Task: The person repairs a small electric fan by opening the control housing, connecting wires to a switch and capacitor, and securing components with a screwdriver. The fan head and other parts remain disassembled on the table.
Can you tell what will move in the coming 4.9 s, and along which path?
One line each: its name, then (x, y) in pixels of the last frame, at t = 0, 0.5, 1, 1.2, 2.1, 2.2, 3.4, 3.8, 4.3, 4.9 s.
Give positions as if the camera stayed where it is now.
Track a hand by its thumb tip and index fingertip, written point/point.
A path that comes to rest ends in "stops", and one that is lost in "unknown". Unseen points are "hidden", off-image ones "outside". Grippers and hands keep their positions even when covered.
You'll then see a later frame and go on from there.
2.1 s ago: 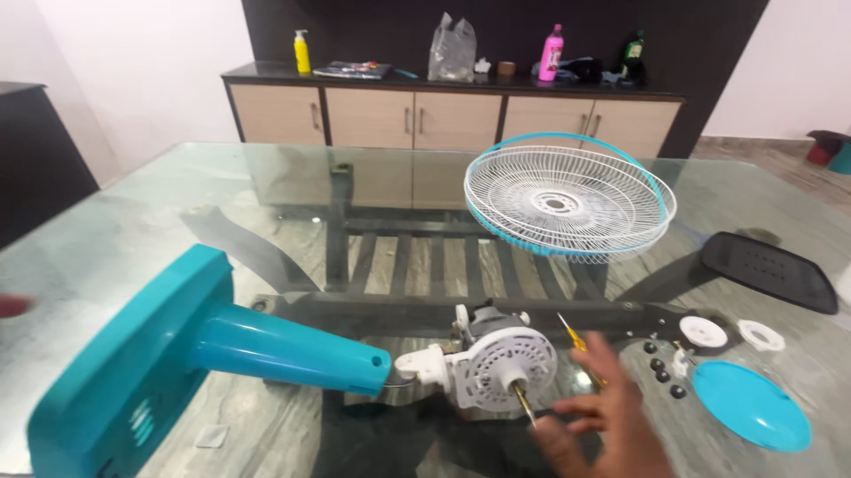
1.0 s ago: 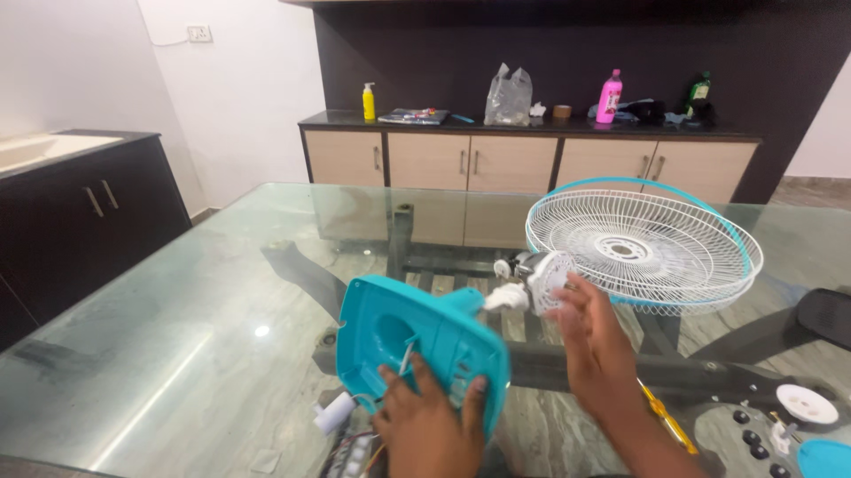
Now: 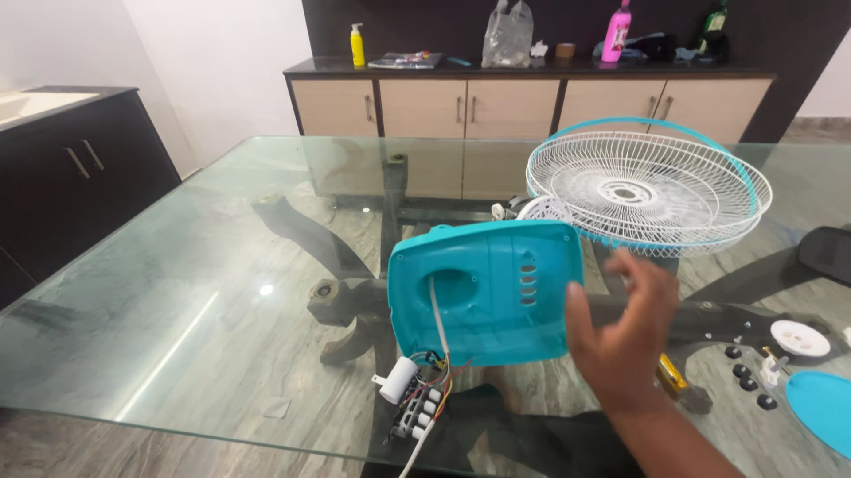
black push-button switch: (418, 409) (412, 408) (408, 408) (412, 407) (412, 386) (416, 380) (519, 322) (550, 300) (545, 296) (544, 295)
white cylindrical capacitor: (398, 380) (398, 380) (399, 374) (403, 374) hidden hidden hidden (450, 384) (437, 317) (456, 307)
left hand: (388, 382)/(405, 340) (375, 397)/(408, 359) (388, 442)/(409, 365) (394, 438)/(413, 372) (379, 361)/(382, 370) (377, 354)/(384, 363) (474, 334)/(460, 320) (452, 415)/(440, 360) (434, 334)/(430, 306) (451, 322)/(443, 292)
right hand: (569, 295)/(609, 264) (434, 458)/(427, 425) (443, 443)/(437, 424) (481, 425)/(468, 420) (474, 395)/(477, 356) (471, 395)/(472, 354) (515, 348)/(536, 322) (552, 326)/(552, 315) (553, 320)/(554, 313) (544, 320)/(552, 311)

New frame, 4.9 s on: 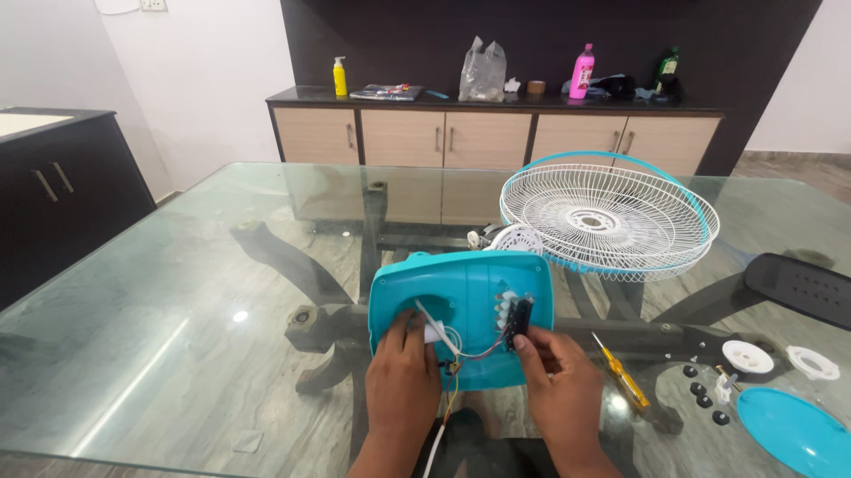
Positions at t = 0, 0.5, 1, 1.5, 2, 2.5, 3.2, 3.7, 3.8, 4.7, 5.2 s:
teal fan base: (463, 316) (463, 316) (463, 316) (463, 316) (474, 323) (485, 313) (474, 336) (475, 335) (476, 337) (465, 333) (462, 327)
black push-button switch: (516, 319) (508, 317) (507, 317) (507, 316) (507, 323) (509, 276) (475, 295) (476, 294) (476, 296) (469, 295) (460, 295)
white cylindrical capacitor: (432, 332) (431, 343) (423, 328) (449, 348) (493, 393) stops
teal round cap: (795, 430) (795, 430) (795, 430) (795, 430) (795, 430) (795, 430) (795, 430) (795, 430) (795, 430) (804, 436) (822, 450)
left hand: (429, 348)/(420, 318) (431, 366)/(429, 319) (426, 350)/(427, 309) (441, 348)/(441, 306) (512, 314)/(490, 264) (485, 277)/(458, 261) (456, 305)/(439, 301) (461, 306)/(442, 301) (460, 308)/(440, 302) (456, 316)/(426, 304) (449, 314)/(422, 289)
right hand: (517, 343)/(525, 334) (509, 340)/(522, 331) (508, 342)/(519, 329) (510, 337)/(521, 326) (508, 336)/(520, 324) (531, 325)/(586, 312) (507, 295)/(515, 281) (507, 297)/(516, 286) (506, 300)/(516, 288) outside outside/(823, 477)

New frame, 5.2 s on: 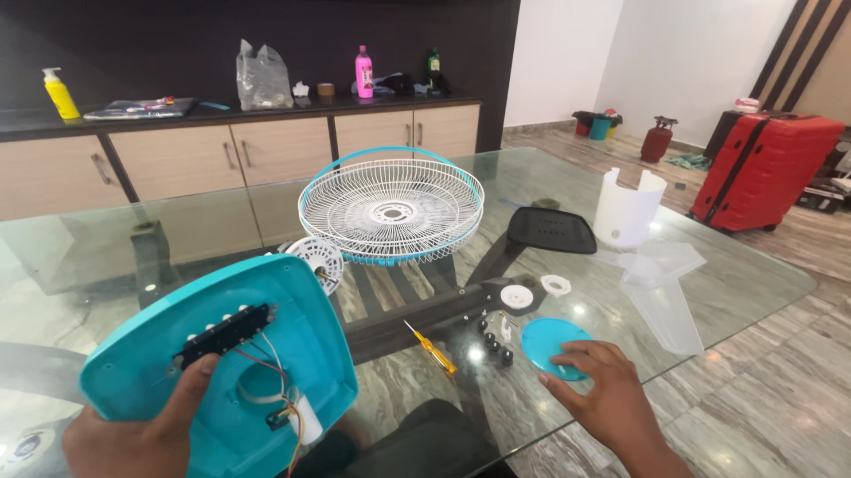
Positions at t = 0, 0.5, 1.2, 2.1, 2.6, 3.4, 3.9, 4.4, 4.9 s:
teal round cap: (556, 347) (608, 334) (609, 311) (576, 316) stops
left hand: (210, 363)/(169, 347) (210, 374)/(168, 345) (208, 362)/(171, 352) (213, 360)/(179, 360) (217, 361)/(187, 368) (210, 353)/(191, 357) (210, 359)/(189, 362) stops
right hand: (550, 380)/(560, 366) (605, 361)/(612, 355) (608, 337)/(612, 332) (580, 332)/(583, 325) (563, 323)/(563, 307) (562, 319)/(564, 304) (565, 321)/(571, 305) (505, 303)/(500, 291) (484, 311)/(484, 307)

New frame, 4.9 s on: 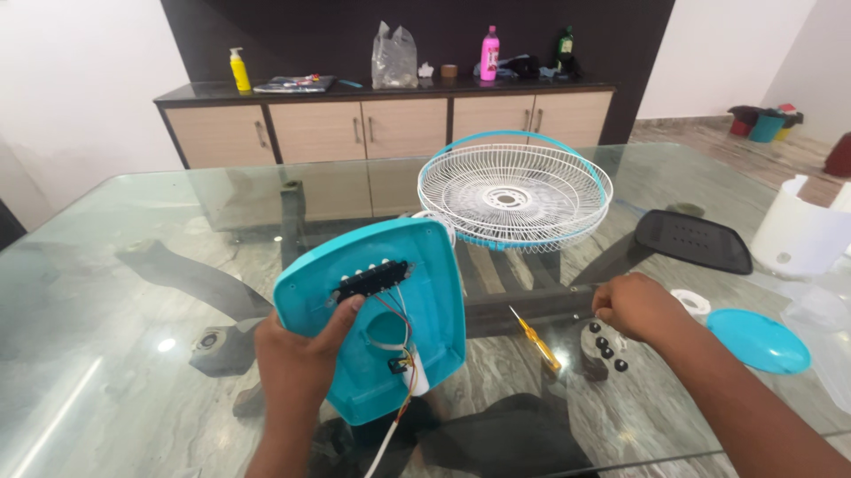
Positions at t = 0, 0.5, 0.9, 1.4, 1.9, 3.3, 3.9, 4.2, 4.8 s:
small metal screw: (594, 308) (479, 273) (406, 263) (407, 268) (407, 266) (401, 266) stops
right hand: (600, 313)/(600, 308) (485, 286)/(486, 276) (414, 277)/(416, 260) (413, 274)/(416, 264) (412, 272)/(415, 262) (402, 272)/(415, 270) stops

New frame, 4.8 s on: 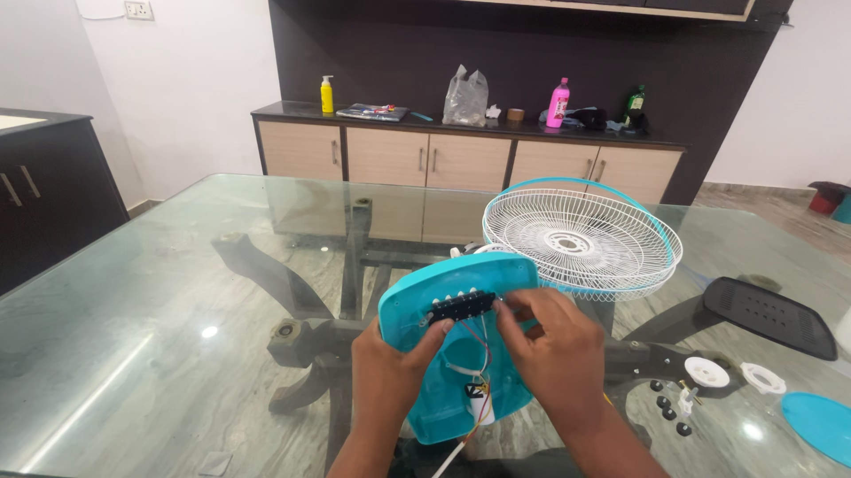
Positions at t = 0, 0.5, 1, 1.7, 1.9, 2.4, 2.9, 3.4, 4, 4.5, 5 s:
right hand: (500, 307)/(510, 301) (501, 307)/(506, 298) (506, 306)/(511, 296) (500, 312)/(508, 303) (501, 310)/(510, 304) (501, 304)/(516, 309) (504, 306)/(517, 298) (501, 306)/(513, 306) (502, 309)/(517, 307) (505, 299)/(509, 328) (500, 295)/(516, 310)

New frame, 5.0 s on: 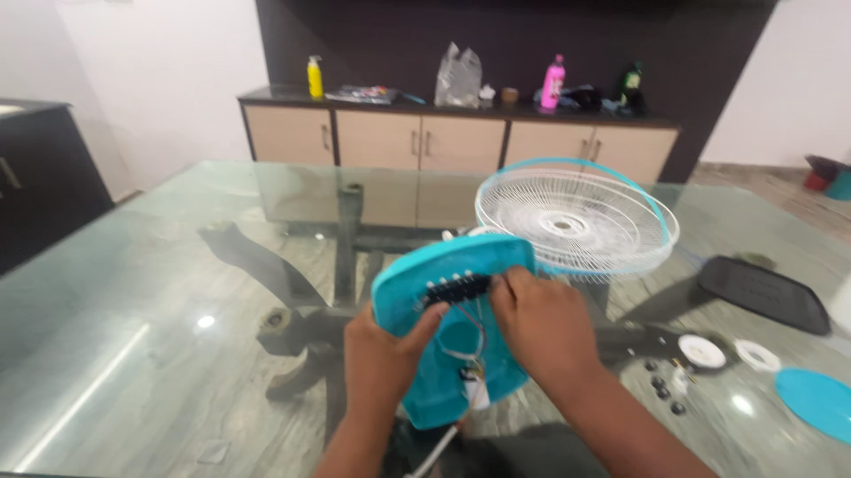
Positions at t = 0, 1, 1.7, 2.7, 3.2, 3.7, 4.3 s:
teal fan base: (455, 327) (447, 331) (450, 330) (460, 327) (460, 321) (464, 312) (472, 312)
black push-button switch: (457, 289) (451, 296) (454, 295) (460, 290) (460, 285) (465, 286) (474, 284)
small metal screw: hidden (670, 347) (670, 347) (668, 329) (485, 321) (440, 308) (439, 307)
right hand: (491, 278)/(508, 293) (738, 392)/(739, 384) (693, 361)/(690, 356) (670, 332)/(679, 333) (498, 331)/(498, 323) (445, 320)/(447, 309) (445, 314)/(447, 303)

